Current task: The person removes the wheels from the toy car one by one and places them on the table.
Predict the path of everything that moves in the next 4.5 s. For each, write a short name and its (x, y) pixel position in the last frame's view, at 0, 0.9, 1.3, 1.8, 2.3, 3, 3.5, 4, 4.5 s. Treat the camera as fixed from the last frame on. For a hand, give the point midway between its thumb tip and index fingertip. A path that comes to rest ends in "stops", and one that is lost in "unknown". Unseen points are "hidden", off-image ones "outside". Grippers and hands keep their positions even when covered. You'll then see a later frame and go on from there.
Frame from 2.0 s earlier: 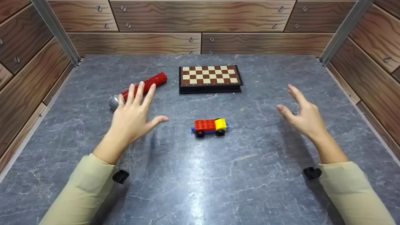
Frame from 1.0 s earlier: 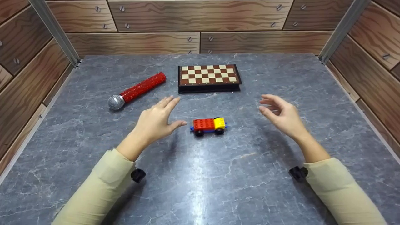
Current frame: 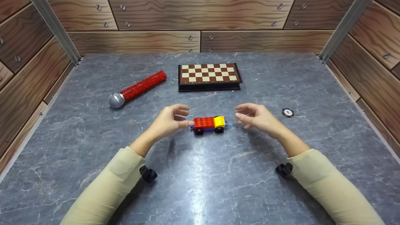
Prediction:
red and yellow toy car: (209, 124) (209, 124) (210, 123) (212, 121) (212, 114) (211, 108) (212, 112) stops
black toy wheel: (219, 129) (219, 130) (220, 129) (223, 127) (223, 121) (223, 114) (224, 114) (222, 112) (221, 109)
black toy wheel: (199, 131) (199, 131) (200, 131) (202, 130) (202, 123) (201, 117) (206, 125) stops
left hand: (198, 119) (200, 124) (202, 125) (203, 123) (204, 117) (203, 108) (207, 116) (210, 119) (210, 118)
right hand: (240, 116) (230, 120) (228, 123) (229, 120) (230, 114) (231, 106) (230, 105) (228, 104) (227, 102)

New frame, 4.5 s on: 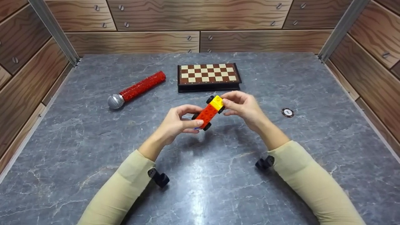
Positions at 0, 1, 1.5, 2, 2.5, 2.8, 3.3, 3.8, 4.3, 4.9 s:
black toy wheel: (221, 109) hidden hidden hidden hidden (216, 105) (216, 102) (217, 104) stops
black toy wheel: (207, 126) (214, 124) (217, 128) (216, 128) (215, 129) (215, 128) (215, 127) (217, 128) stops
left hand: (210, 119) (213, 119) (214, 120) (212, 117) (213, 112) (212, 111) (211, 110) (213, 111) stops
right hand: (227, 103) (225, 102) (224, 105) (222, 106) (221, 106) (218, 105) (222, 102) (221, 106) stops

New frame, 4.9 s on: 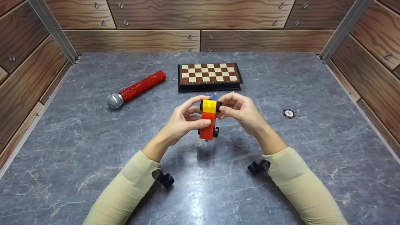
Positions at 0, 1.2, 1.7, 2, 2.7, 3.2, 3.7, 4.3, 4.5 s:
black toy wheel: (219, 107) (220, 109) (221, 108) (220, 106) (219, 104) (222, 97) (224, 97) (221, 103) (221, 105)
black toy wheel: (216, 132) (216, 134) (215, 133) (215, 130) (212, 127) stops
left hand: (215, 113) (216, 114) (216, 112) (216, 112) (212, 107) stops
right hand: (224, 110) (224, 113) (224, 112) (224, 112) (224, 106) (227, 100) (228, 99) (226, 106) (226, 108)

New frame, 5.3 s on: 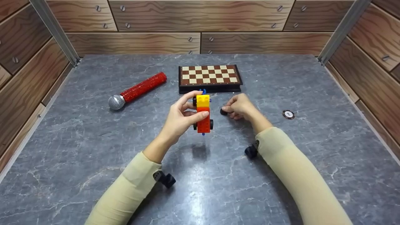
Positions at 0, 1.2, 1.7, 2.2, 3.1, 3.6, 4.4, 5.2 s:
right hand: (229, 112) (227, 110) (223, 113) (218, 118) (214, 121) (213, 122) (215, 125) (215, 125)

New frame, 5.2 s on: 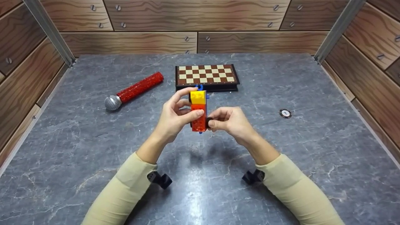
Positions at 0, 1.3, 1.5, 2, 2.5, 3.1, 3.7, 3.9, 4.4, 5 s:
black toy wheel: (210, 122) (213, 111) (213, 111) (219, 106) (229, 100) (235, 98) (233, 106) (233, 107) (232, 110) (232, 110)
right hand: (212, 125) (219, 114) (220, 113) (226, 109) (235, 102) (241, 100) (240, 109) (239, 110) (239, 111) (242, 111)

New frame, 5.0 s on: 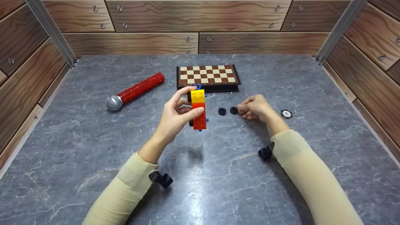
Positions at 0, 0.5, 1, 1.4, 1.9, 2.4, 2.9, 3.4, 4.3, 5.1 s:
red and yellow toy car: (199, 109) (199, 110) (200, 111) (201, 112) (201, 112) (202, 113) (204, 115) (207, 119) (209, 121) (210, 113)
left hand: (205, 101) (206, 102) (207, 103) (207, 103) (207, 103) (209, 104) (211, 107) (216, 111) (218, 114) (213, 110)
right hand: (243, 111) (244, 107) (241, 104) (237, 104) (234, 104) (229, 107) (225, 107) (222, 108) (221, 109) (225, 104)

